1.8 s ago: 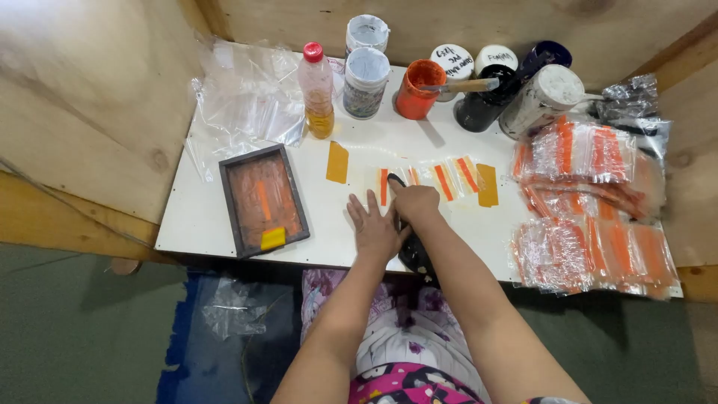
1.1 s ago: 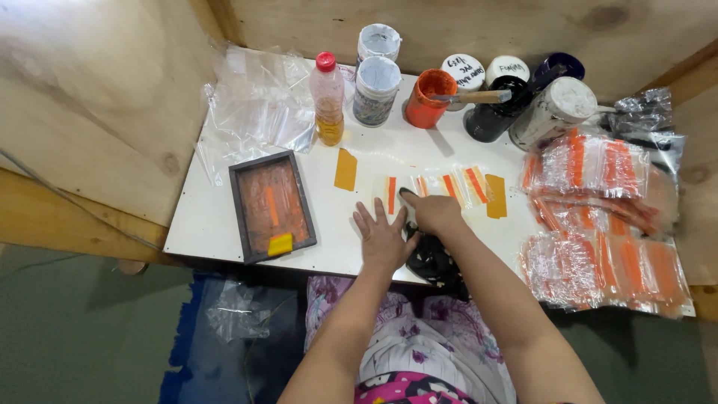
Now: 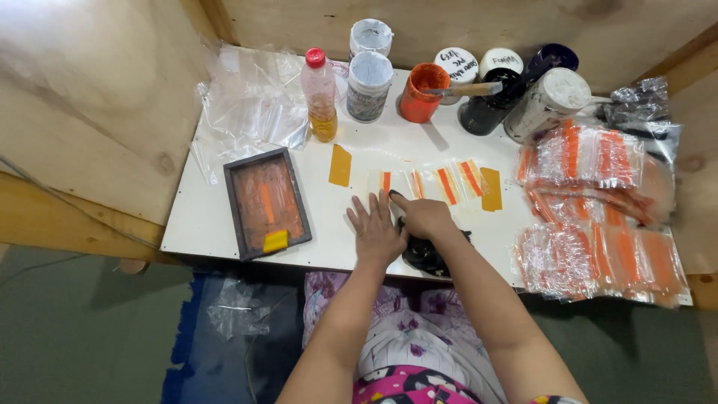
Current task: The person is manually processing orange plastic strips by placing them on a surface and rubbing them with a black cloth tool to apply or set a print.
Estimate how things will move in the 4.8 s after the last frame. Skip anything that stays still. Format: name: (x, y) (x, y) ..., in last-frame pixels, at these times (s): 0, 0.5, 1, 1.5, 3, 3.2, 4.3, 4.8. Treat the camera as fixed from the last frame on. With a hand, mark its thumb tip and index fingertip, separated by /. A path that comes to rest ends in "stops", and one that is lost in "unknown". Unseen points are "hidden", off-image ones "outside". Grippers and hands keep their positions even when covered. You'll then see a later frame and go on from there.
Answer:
black floral cloth: (425, 252) (434, 253) (435, 255) (418, 252) (369, 258) (367, 258) (375, 251) (380, 253)
clear plastic strip with four orange stripes: (430, 184) (430, 184) (430, 184) (430, 184) (430, 184) (430, 184) (419, 185) (417, 170)
left hand: (407, 230)/(382, 193) (400, 230)/(379, 194) (408, 232)/(379, 194) (384, 216)/(374, 197) (337, 194)/(332, 188) (347, 200)/(357, 191) (346, 205)/(355, 204) (349, 208)/(360, 203)
right hand: (409, 222)/(390, 198) (403, 238)/(394, 216) (412, 227)/(397, 213) (416, 219)/(409, 202) (382, 221)/(373, 205) (378, 222)/(366, 205) (484, 209)/(475, 205) (483, 185)/(473, 182)

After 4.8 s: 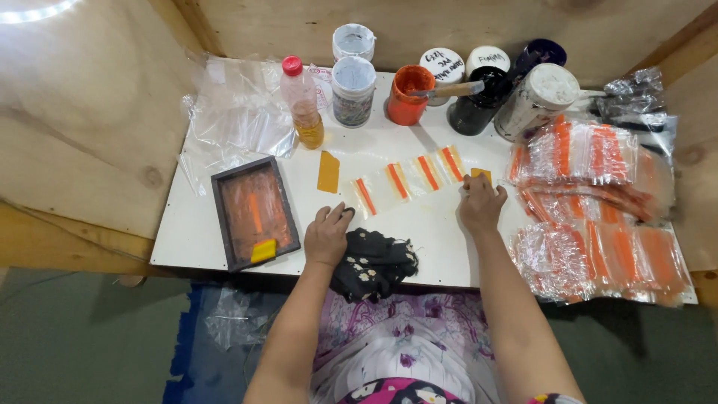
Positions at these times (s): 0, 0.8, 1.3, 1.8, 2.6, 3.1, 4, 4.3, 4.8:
left hand: (340, 219)/(351, 214) (360, 214)/(370, 211) (347, 213)/(359, 204) (352, 218)/(368, 211) (340, 213)/(353, 206) (338, 213)/(351, 205) (337, 200)/(349, 197) (350, 197)/(358, 200) (354, 203)/(356, 206)
right hand: (477, 190)/(466, 188) (411, 189)/(403, 180) (383, 223)/(371, 216) (382, 224)/(371, 218) (385, 217)/(377, 207) (360, 232)/(362, 208) (360, 235)/(358, 208) (360, 237)/(360, 214) (360, 237)/(363, 217)

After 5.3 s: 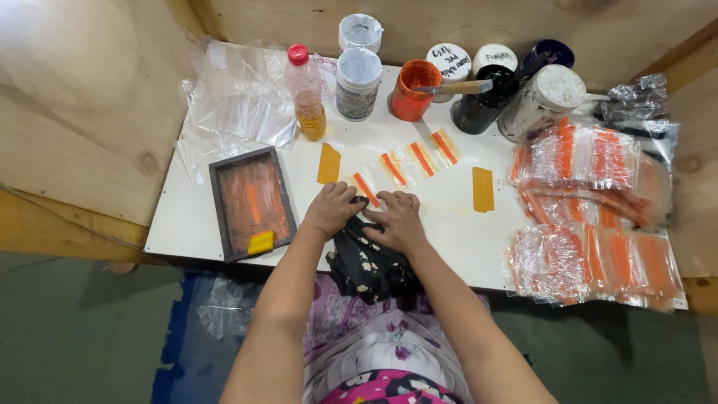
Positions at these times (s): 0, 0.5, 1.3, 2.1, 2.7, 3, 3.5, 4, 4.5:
black floral cloth: (368, 264) (366, 264) (366, 259) (365, 254) (370, 255) (400, 271) (398, 268) (404, 266) (416, 257)
clear plastic strip with four orange stripes: (405, 165) (405, 165) (405, 165) (405, 165) (405, 165) (405, 165) (405, 165) (405, 165) (387, 177)
left hand: (358, 205)/(358, 207) (356, 199)/(356, 202) (347, 191)/(354, 192) (333, 184)/(339, 176) (350, 215)/(356, 201) (397, 239)/(405, 225) (360, 222)/(356, 209) (373, 228)/(366, 216) (390, 221)/(383, 205)
right hand: (362, 231)/(363, 212) (362, 231)/(365, 214) (361, 230)/(365, 214) (362, 229)/(365, 212) (379, 222)/(379, 199) (409, 229)/(405, 232) (446, 202)/(445, 202) (440, 207)/(436, 196) (451, 203)/(449, 192)

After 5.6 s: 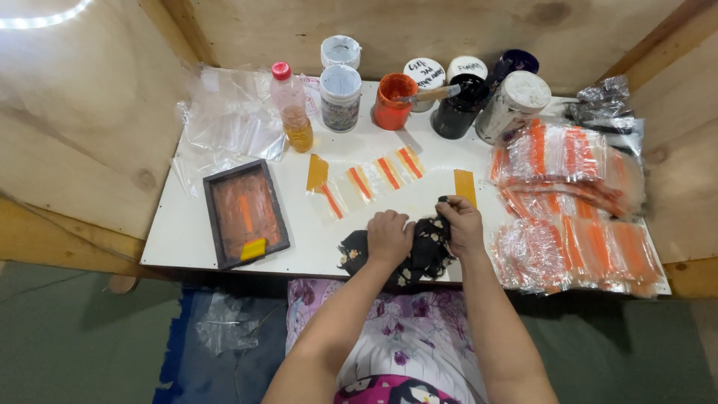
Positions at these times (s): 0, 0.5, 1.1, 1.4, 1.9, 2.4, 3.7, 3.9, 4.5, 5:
black floral cloth: (420, 251) (428, 248) (422, 237) (424, 253) (410, 257) (399, 253) (399, 249) (398, 247) (395, 254) (391, 252)
clear plastic strip with four orange stripes: (372, 180) (372, 180) (375, 176) (387, 188) stops
left hand: (412, 222)/(406, 220) (424, 225)/(404, 202) (415, 215)/(394, 195) (415, 228)/(401, 206) (408, 230)/(387, 201) (397, 231)/(379, 194) (401, 230)/(383, 203) (403, 230)/(385, 201) (396, 232)/(382, 204) (393, 235)/(382, 207)
right hand: (440, 203)/(446, 201) (443, 185)/(433, 179) (438, 178)/(433, 183) (457, 211)/(454, 210) (415, 203)/(406, 192) (399, 224)/(388, 210) (388, 208)/(377, 209) (387, 199)/(376, 195) (385, 216)/(375, 207) (382, 217)/(371, 200)

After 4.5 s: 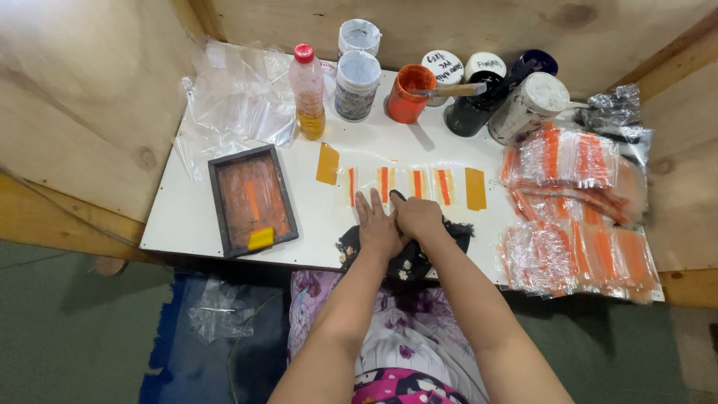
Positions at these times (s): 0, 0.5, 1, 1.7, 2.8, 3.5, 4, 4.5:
left hand: (413, 233)/(398, 203) (409, 235)/(397, 206) (403, 233)/(398, 206) (401, 229)/(400, 204) (395, 225)/(401, 205) (409, 231)/(401, 205) (404, 237)/(389, 212) (400, 236)/(398, 208)
right hand: (400, 215)/(389, 204) (400, 216)/(387, 197) (396, 220)/(390, 177) (409, 208)/(392, 189) (400, 212)/(391, 177) (410, 214)/(393, 208) (400, 211)/(388, 213) (406, 209)/(395, 205)

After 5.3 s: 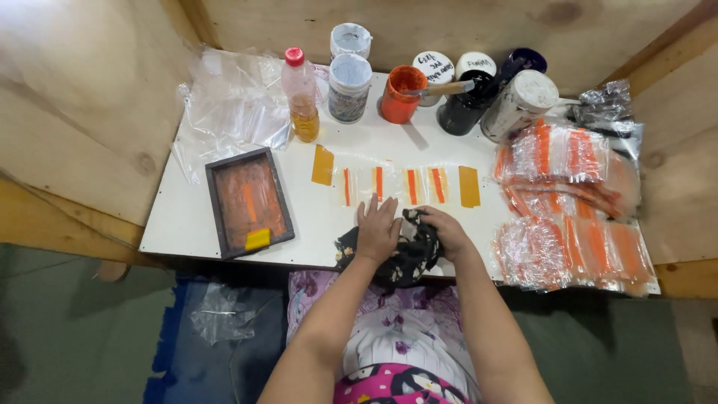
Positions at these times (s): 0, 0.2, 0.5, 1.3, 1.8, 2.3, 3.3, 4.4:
black floral cloth: (406, 249) (399, 257) (397, 256) (376, 259) (370, 251) (374, 254) (371, 254) (384, 261)
left hand: (400, 218)/(397, 200) (400, 226)/(401, 216) (392, 222)/(389, 220) (331, 198)/(334, 197) (342, 185)/(346, 192) (366, 198)/(367, 193) (367, 205)/(369, 207) (373, 204)/(373, 191)
right hand: (419, 215)/(410, 211) (409, 219)/(403, 223) (408, 222)/(402, 215) (376, 229)/(371, 222) (377, 232)/(377, 224) (387, 222)/(383, 209) (381, 223)/(377, 210) (382, 221)/(377, 213)

